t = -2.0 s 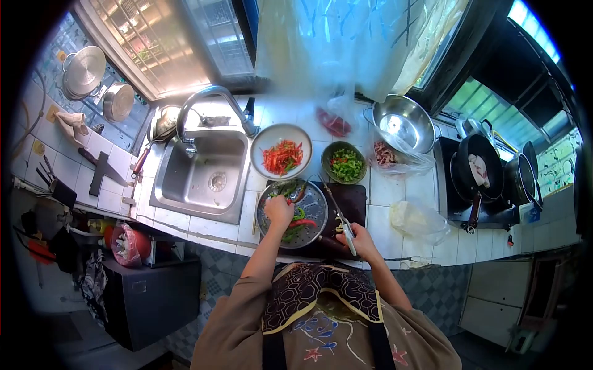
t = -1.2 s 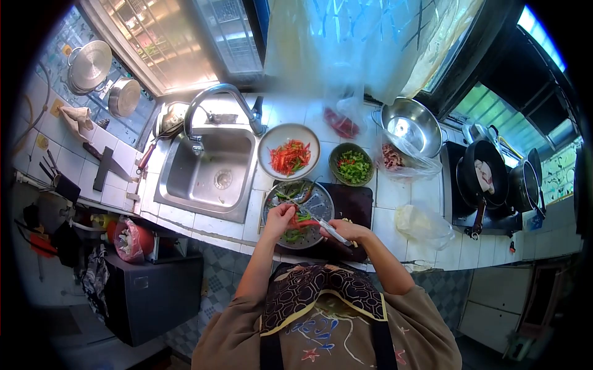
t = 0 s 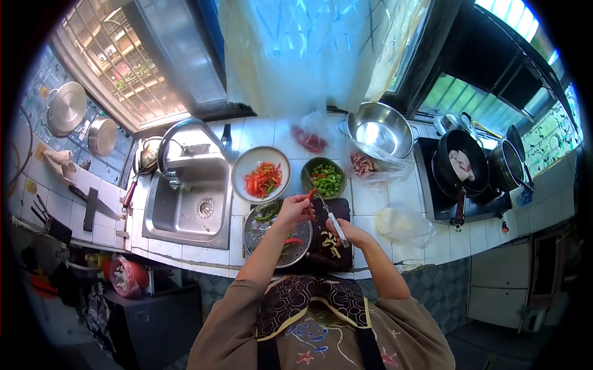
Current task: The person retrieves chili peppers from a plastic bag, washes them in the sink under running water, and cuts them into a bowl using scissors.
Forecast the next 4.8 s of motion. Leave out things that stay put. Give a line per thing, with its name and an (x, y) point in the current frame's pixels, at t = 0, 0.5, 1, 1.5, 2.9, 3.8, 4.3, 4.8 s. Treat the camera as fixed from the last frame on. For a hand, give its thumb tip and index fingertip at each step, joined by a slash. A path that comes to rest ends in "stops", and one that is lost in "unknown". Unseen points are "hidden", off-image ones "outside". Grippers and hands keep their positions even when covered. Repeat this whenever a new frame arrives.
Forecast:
left hand: (306, 198)/(309, 198) (314, 193)/(316, 193) (314, 190)/(317, 189) stops
right hand: (326, 224)/(327, 232) (328, 216)/(333, 224) (328, 213)/(332, 226) (329, 214)/(334, 227) (335, 214)/(339, 224) (328, 212)/(330, 224) (330, 212)/(334, 224) (331, 215)/(334, 226)

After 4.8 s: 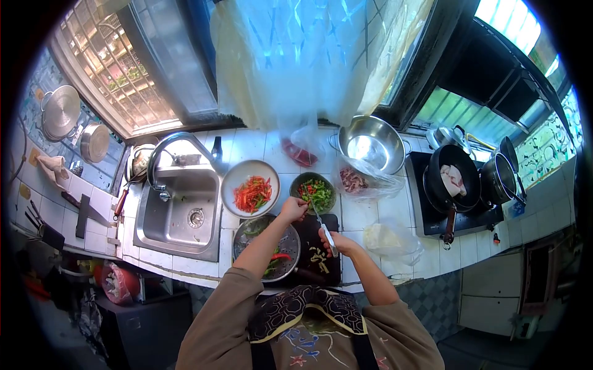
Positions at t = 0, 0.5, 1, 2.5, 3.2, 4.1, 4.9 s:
white-handled kitchen scissors: (322, 225) (323, 225) (323, 224) (323, 228) (328, 223) (312, 258) (266, 268)
dark red chili pepper: hidden hidden hidden hidden hidden (271, 225) (245, 258)
left hand: (307, 205)/(308, 205) (306, 204)/(308, 204) (306, 204)/(308, 203) (308, 205)/(308, 208) (308, 198)/(305, 198) (273, 230)/(269, 229) (248, 262)/(247, 259)
right hand: (319, 232)/(323, 242) (320, 232)/(324, 242) (321, 231)/(324, 241) (318, 235)/(326, 245) (322, 229)/(329, 238) (310, 269)/(318, 269) (266, 275)/(284, 279)

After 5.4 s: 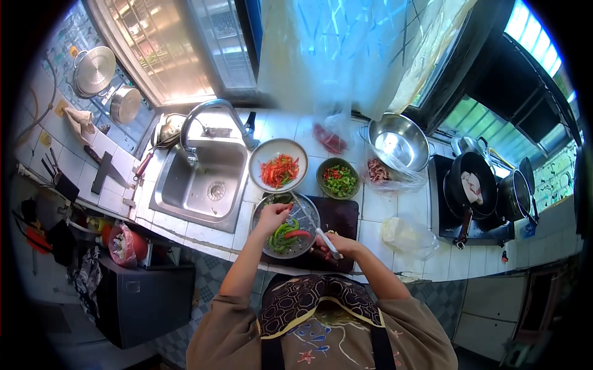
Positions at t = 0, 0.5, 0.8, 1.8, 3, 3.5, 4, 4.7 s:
white-handled kitchen scissors: (317, 229) (348, 205) stops
dark red chili pepper: (289, 205) (332, 187) stops
left hand: (289, 211)/(291, 208) (332, 188)/(336, 188) (328, 190)/(333, 186) (331, 187)/(335, 186) stops
right hand: (315, 239)/(322, 248) (345, 214)/(348, 224) (344, 211)/(347, 223) (343, 212)/(345, 224) (344, 215)/(348, 224) (343, 211)/(343, 223) stops

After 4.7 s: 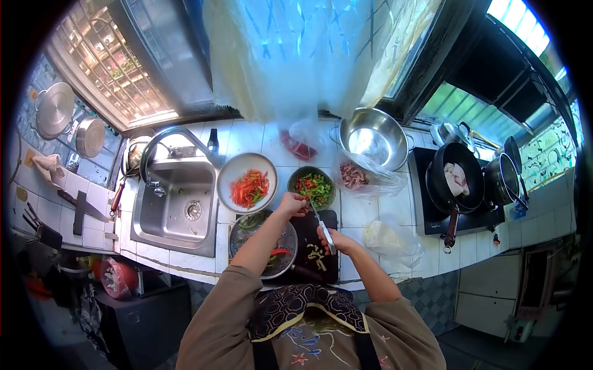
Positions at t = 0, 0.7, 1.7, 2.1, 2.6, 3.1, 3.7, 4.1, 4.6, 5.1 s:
white-handled kitchen scissors: (321, 222) (323, 220) (322, 221) (323, 221) (322, 222) (329, 219) (320, 246) (308, 267) (264, 263) (260, 263)
long red chili pepper: (279, 251) (279, 251) (279, 251) (279, 251) (279, 251) (279, 251) (281, 253) (243, 244) (235, 256) (234, 257)
left hand: (306, 201)/(307, 200) (309, 203)/(309, 201) (310, 199)/(310, 202) (308, 200)/(310, 200) (307, 201)/(309, 200) (303, 195)/(300, 192) (279, 255)/(276, 251) (247, 237)/(246, 236) (236, 251)/(239, 249) (234, 251)/(236, 251)
right hand: (317, 228)/(320, 239) (319, 227)/(324, 238) (318, 229)/(323, 237) (320, 227)/(322, 238) (318, 231)/(323, 240) (323, 228)/(328, 237) (317, 253)/(318, 263) (308, 280)/(314, 280) (267, 279)/(277, 279) (258, 276)/(267, 279)

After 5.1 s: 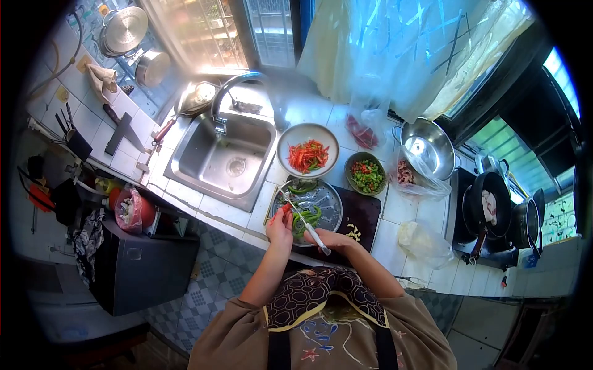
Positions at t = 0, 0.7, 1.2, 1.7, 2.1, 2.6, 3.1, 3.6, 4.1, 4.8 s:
white-handled kitchen scissors: (307, 225) (300, 224) (327, 225) (370, 210) (375, 200) (374, 200) (374, 202) stops
long red chili pepper: (284, 210) (283, 213) (306, 198) (354, 188) (359, 178) stops
left hand: (280, 208)/(282, 209) (280, 211)/(280, 213) (300, 200)/(302, 199) (352, 191)/(355, 189) (357, 182)/(359, 180) stops
right hand: (303, 236)/(306, 243) (298, 228)/(303, 245) (322, 237)/(324, 241) (364, 219)/(369, 230) (372, 209)/(376, 220) (370, 209)/(374, 219) (370, 211)/(372, 219) (370, 209)/(370, 224) stops

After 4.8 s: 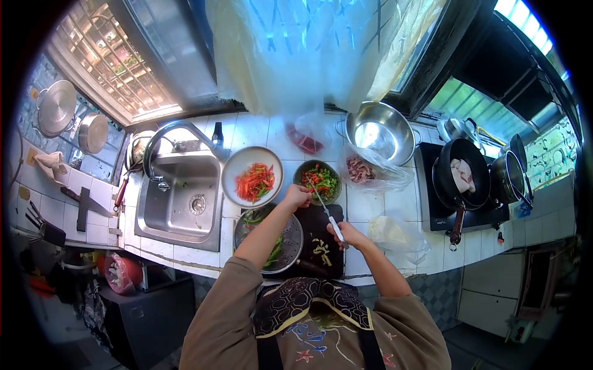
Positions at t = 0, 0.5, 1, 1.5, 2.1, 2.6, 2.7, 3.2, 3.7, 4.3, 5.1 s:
white-handled kitchen scissors: (331, 217) (331, 218) (330, 219) (330, 217) (329, 217) (331, 220) (331, 219) (339, 223) (319, 249) (280, 271) (287, 262)
green chili pepper: hidden hidden hidden hidden hidden hidden hidden hidden (263, 243) (240, 248) (258, 238)
left hand: (313, 194)/(313, 193) (315, 195)/(315, 197) (314, 195)/(313, 195) (315, 194)/(315, 195) (311, 194)/(313, 195) (312, 194)/(310, 196) (312, 193)/(310, 194) (296, 194)/(295, 188) (263, 246)/(261, 243) (241, 252)/(242, 246) (259, 239)/(264, 236)
right hand: (327, 226)/(334, 235) (327, 227)/(335, 234) (326, 228)/(333, 235) (326, 227)/(332, 236) (325, 226)/(332, 237) (327, 228)/(334, 237) (327, 228)/(335, 237) (334, 231)/(338, 241) (316, 260)/(322, 266) (280, 280)/(292, 283) (283, 272)/(293, 275)

